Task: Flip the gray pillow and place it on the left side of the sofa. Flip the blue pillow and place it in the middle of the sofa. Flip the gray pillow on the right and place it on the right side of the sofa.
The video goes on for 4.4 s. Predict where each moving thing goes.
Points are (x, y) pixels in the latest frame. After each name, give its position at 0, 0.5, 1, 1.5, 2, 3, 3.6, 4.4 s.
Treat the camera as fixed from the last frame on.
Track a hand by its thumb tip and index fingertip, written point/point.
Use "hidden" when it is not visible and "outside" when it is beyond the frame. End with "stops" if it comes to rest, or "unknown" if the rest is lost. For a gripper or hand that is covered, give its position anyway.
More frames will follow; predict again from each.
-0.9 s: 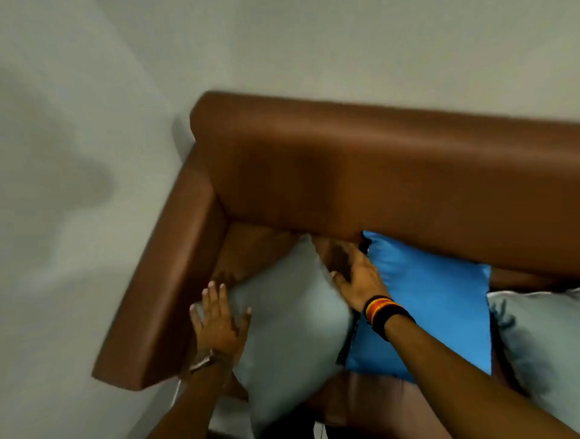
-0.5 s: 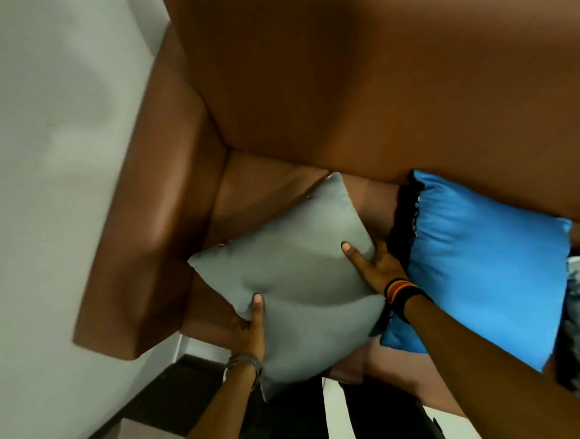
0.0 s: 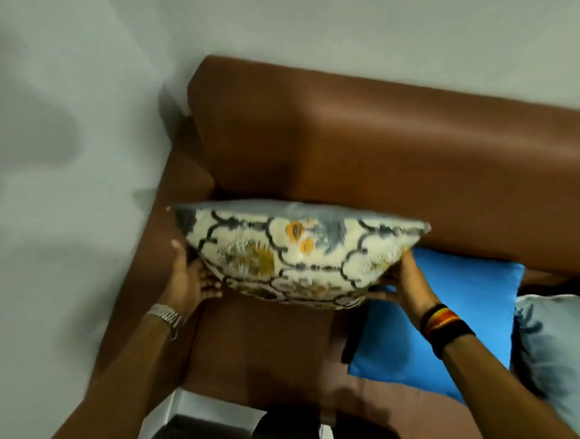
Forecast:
cream floral pillow with gray back: (297, 253) (295, 232) (276, 239) stops
blue pillow with fan pattern: (444, 321) (444, 321) (442, 320) (482, 339) (473, 264) (439, 248) stops
cream floral pillow with gray back: (553, 348) (553, 348) (553, 348) (553, 348) (553, 348) (507, 342) (575, 320) outside
left hand: (188, 234)/(223, 257) (267, 232)/(225, 216) (409, 318)/(382, 304) (402, 295)/(415, 314) (471, 274)/(400, 246) outside/(541, 346) outside outside
right hand: (394, 242)/(369, 255) (338, 241)/(357, 231) (486, 346)/(504, 332) outside/(563, 331) (572, 274)/(552, 257) outside outside outside

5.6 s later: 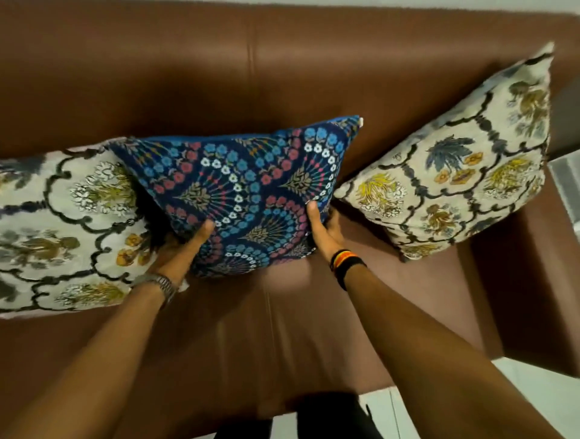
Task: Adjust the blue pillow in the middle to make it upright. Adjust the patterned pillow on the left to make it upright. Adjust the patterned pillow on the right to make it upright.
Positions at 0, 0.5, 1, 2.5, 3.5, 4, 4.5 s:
cream floral pillow with gray back: (65, 234) (65, 234) (65, 234) outside (22, 229) (22, 229) hidden
blue pillow with fan pattern: (246, 197) (245, 164) (264, 170) (180, 185) (254, 178) (237, 185) (237, 185)
cream floral pillow with gray back: (462, 172) (462, 172) (462, 172) (462, 172) (462, 172) (462, 172) (438, 168)
right hand: (309, 198)/(326, 203) (290, 168)/(317, 148) (308, 184)/(339, 153) outside/(31, 154) (280, 170)/(317, 139) (525, 126)/(543, 115) (546, 123)/(522, 121)

